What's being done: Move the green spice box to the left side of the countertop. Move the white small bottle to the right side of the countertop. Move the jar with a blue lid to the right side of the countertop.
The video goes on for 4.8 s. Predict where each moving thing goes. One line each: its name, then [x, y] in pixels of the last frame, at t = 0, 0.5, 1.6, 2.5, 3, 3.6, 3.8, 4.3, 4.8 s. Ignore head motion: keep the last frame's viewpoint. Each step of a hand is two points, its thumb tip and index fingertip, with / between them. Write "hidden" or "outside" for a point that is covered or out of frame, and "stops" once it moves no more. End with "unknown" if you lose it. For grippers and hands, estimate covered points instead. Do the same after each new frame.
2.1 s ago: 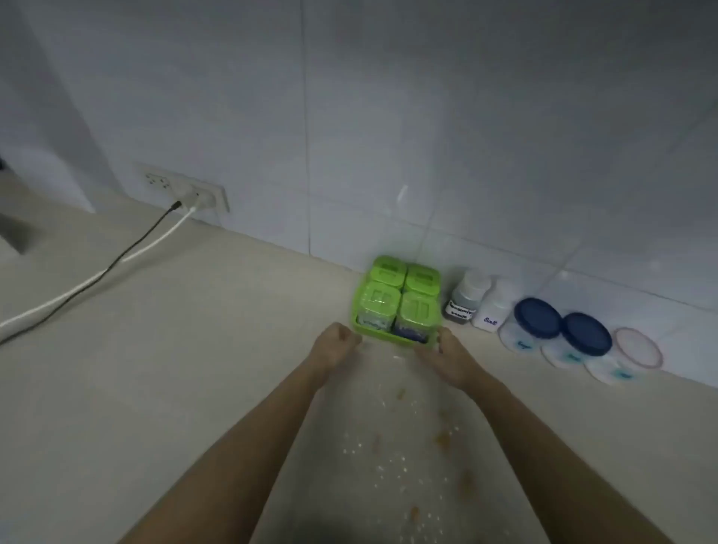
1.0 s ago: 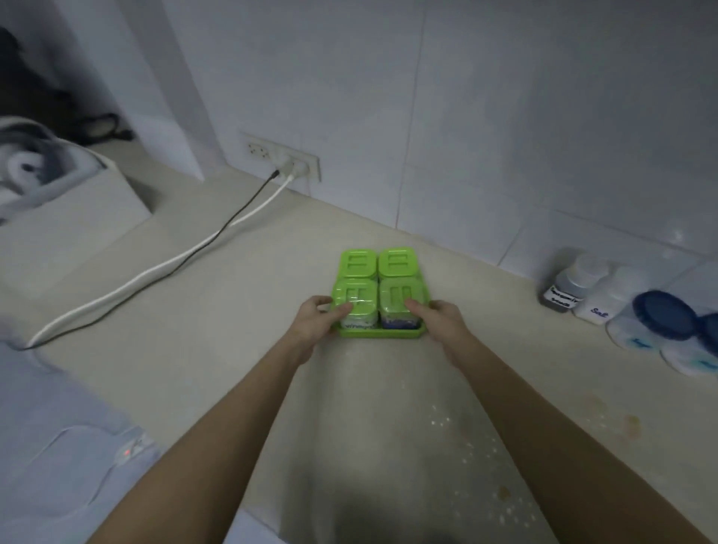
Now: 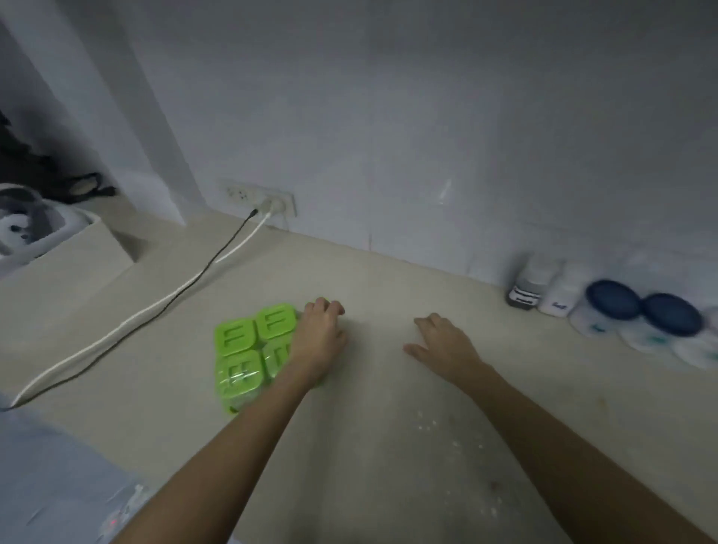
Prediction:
small bottle with dark label: [531, 283] [531, 283] [416, 303] [322, 314] [312, 304] stops
small white salt bottle: [564, 289] [564, 289] [461, 303] [346, 300] stops
jar with blue lid: [606, 307] [606, 307] [606, 307] [606, 307] [606, 307] [612, 303] [604, 306] [579, 308] [419, 336]
jar with blue lid: [663, 321] [663, 321] [663, 321] [663, 321] [663, 321] [663, 321] [651, 318] [632, 332] [468, 333]
left hand: [340, 334]/[337, 314] [508, 290]/[512, 273] [427, 290]/[426, 266] [329, 298]/[319, 278] [469, 283]/[460, 271] [632, 326]/[619, 286] [635, 325]/[614, 286] [607, 323]/[585, 282] [439, 349]/[410, 307]
right hand: [404, 343]/[417, 321] [585, 311]/[592, 289] [473, 298]/[469, 268] [362, 289]/[344, 260] [561, 321]/[558, 294] [706, 338]/[716, 314] [668, 329]/[679, 300] [634, 351]/[659, 300] [467, 357]/[475, 292]

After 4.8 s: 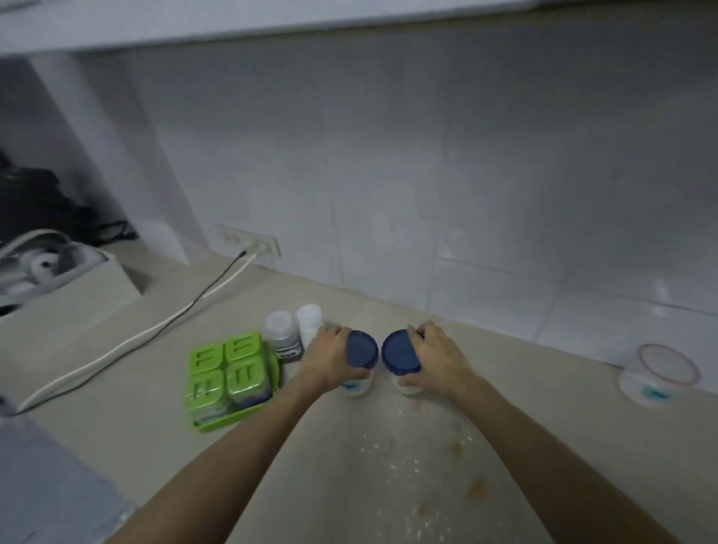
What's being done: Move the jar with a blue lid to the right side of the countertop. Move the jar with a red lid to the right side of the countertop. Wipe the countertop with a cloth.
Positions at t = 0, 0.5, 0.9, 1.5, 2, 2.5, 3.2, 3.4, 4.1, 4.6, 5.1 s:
jar with blue lid: [359, 360] [302, 356] [298, 353] [292, 354] stops
jar with blue lid: [403, 359] [340, 355] [336, 350] stops
jar with red lid: [659, 375] [659, 375] [659, 375] [659, 375] [659, 375] [648, 375] [407, 378] [341, 377] [314, 387] stops
left hand: [370, 370]/[351, 333] [307, 368]/[292, 338] [305, 366]/[287, 343] [448, 399]/[448, 391] [605, 410]/[593, 378] [611, 417]/[587, 388] [382, 443]/[368, 412] [309, 453]/[300, 424] [308, 473]/[307, 446] outside outside
right hand: [395, 379]/[408, 322] [330, 368]/[342, 327] [326, 364]/[340, 324] [511, 408]/[526, 376] [662, 393]/[698, 362] [635, 388]/[668, 353] [397, 405]/[413, 351] [328, 409]/[353, 353] [319, 428]/[346, 379] outside outside

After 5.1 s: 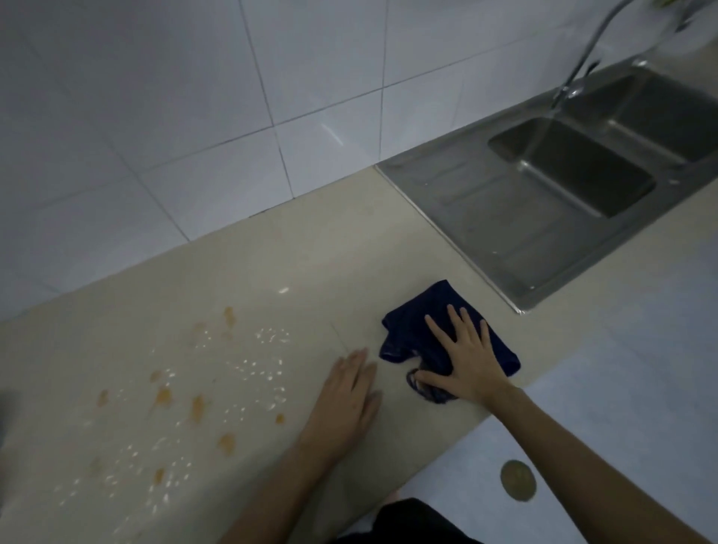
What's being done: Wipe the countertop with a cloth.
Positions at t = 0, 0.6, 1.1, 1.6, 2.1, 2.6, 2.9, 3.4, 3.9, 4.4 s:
dark blue cloth: [447, 339] [393, 344] [313, 376] [272, 408] [340, 376] [254, 426] [251, 419] [282, 388] [197, 419] [232, 402]
left hand: [376, 394]/[371, 368] [330, 424]/[317, 385] [141, 538]/[113, 498] outside/[62, 532] outside outside outside outside outside outside
right hand: [418, 371]/[429, 315] [356, 366]/[350, 342] [264, 430]/[249, 403] [186, 492]/[174, 457] [230, 463]/[232, 426] [141, 525]/[124, 492] [108, 535]/[98, 494] [152, 486]/[154, 450] [87, 506]/[67, 480] [91, 498]/[102, 453]

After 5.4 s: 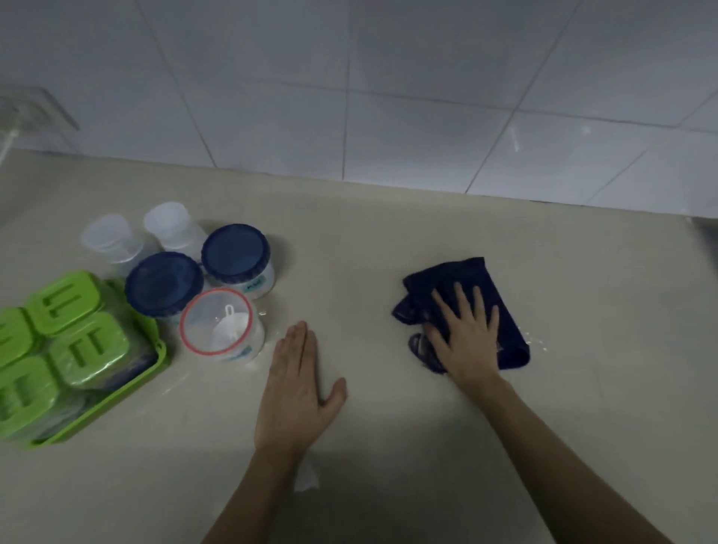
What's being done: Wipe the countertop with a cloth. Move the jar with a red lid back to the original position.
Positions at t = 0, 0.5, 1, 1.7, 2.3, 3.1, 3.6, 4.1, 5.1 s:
dark blue cloth: [462, 314] [548, 339] [511, 358] [529, 402] [593, 433] [584, 464] [644, 443] outside outside
left hand: [338, 379]/[308, 335] [337, 378]/[307, 337] [402, 395]/[380, 353] [436, 410]/[413, 366] [464, 432]/[432, 381] [468, 457]/[441, 408] [481, 466]/[462, 418] [537, 466]/[520, 418] [314, 446]/[292, 410]
right hand: [429, 322]/[436, 290] [513, 340]/[519, 311] [472, 373]/[461, 343] [476, 424]/[470, 382] [515, 446]/[517, 402] [514, 481]/[511, 432] [605, 444]/[608, 412] outside [367, 453]/[354, 413]

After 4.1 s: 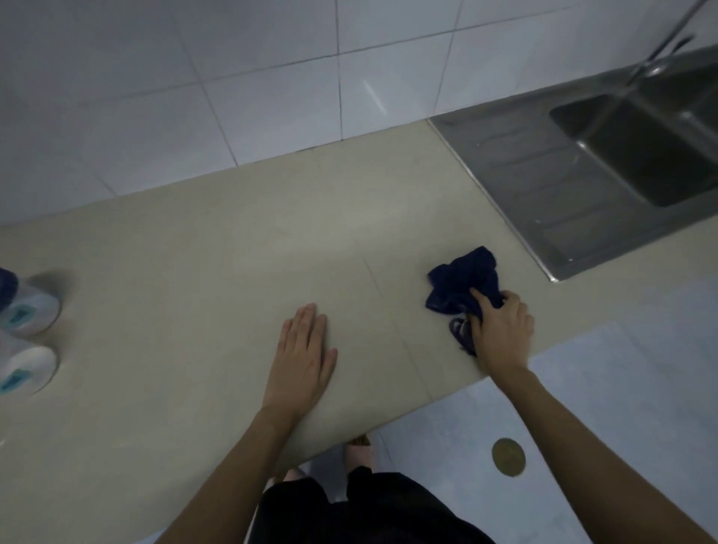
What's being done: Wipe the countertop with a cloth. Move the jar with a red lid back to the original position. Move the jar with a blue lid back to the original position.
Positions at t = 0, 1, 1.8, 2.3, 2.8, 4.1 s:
jar with red lid: [12, 333] [12, 333] [26, 329] [194, 279] [342, 186] [353, 143]
dark blue cloth: [467, 292] [434, 297] stops
left hand: [332, 348]/[319, 319] [132, 404]/[113, 384] [67, 410]/[48, 394] [159, 345]/[147, 325] [283, 252]/[269, 235] [179, 294]/[163, 278]
right hand: [479, 315]/[479, 290] [181, 391]/[171, 366] outside [163, 305]/[163, 258] [320, 192]/[342, 153] [239, 244]/[228, 210]

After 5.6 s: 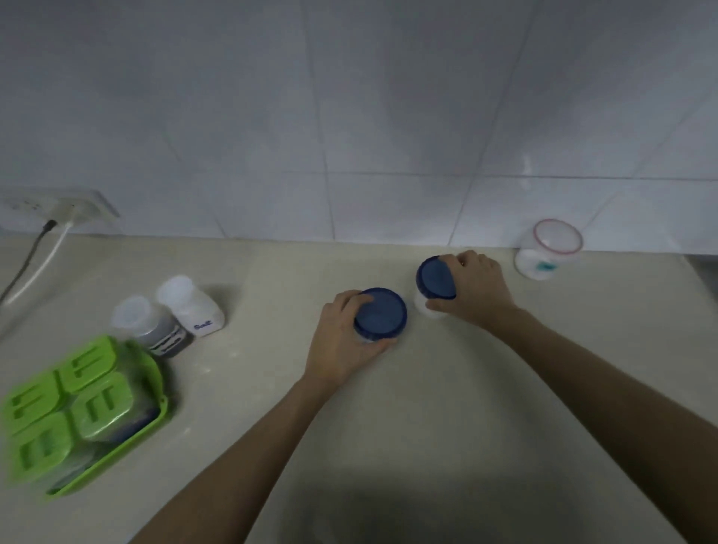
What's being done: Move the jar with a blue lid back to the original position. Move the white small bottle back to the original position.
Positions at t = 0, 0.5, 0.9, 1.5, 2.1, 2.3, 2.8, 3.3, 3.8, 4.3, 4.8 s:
small bottle with dark label: [151, 326] [151, 326] [151, 326] [151, 326] [151, 326] [151, 326] [177, 314] [349, 258] [397, 236] stops
small white salt bottle: [192, 306] [192, 306] [192, 306] [192, 306] [192, 306] [192, 306] [208, 304] [398, 248] [425, 243] [434, 235] [434, 235]
jar with blue lid: [379, 317] [450, 264] [461, 243] [469, 240] stops
jar with blue lid: [435, 285] [496, 255] [497, 246] [510, 249] [510, 249] [510, 249] [510, 249] [510, 249] [510, 249] [510, 249] hidden
left hand: [397, 342]/[374, 299] [471, 278]/[445, 242] [485, 253]/[459, 224] [433, 308]/[430, 286] [200, 352]/[204, 340] [133, 336]/[124, 314] [176, 314]/[163, 284] [351, 255]/[346, 225] [396, 234]/[399, 204] [370, 270]/[375, 243] [156, 470]/[153, 479]
right hand: [427, 305]/[443, 262] [501, 264]/[511, 232] [506, 258]/[521, 227] [491, 303]/[491, 274] [287, 335]/[284, 306] [215, 309]/[205, 271] [195, 302]/[182, 275] [393, 247]/[394, 217] [426, 232]/[424, 207] [424, 256]/[425, 252] [226, 379]/[237, 374]

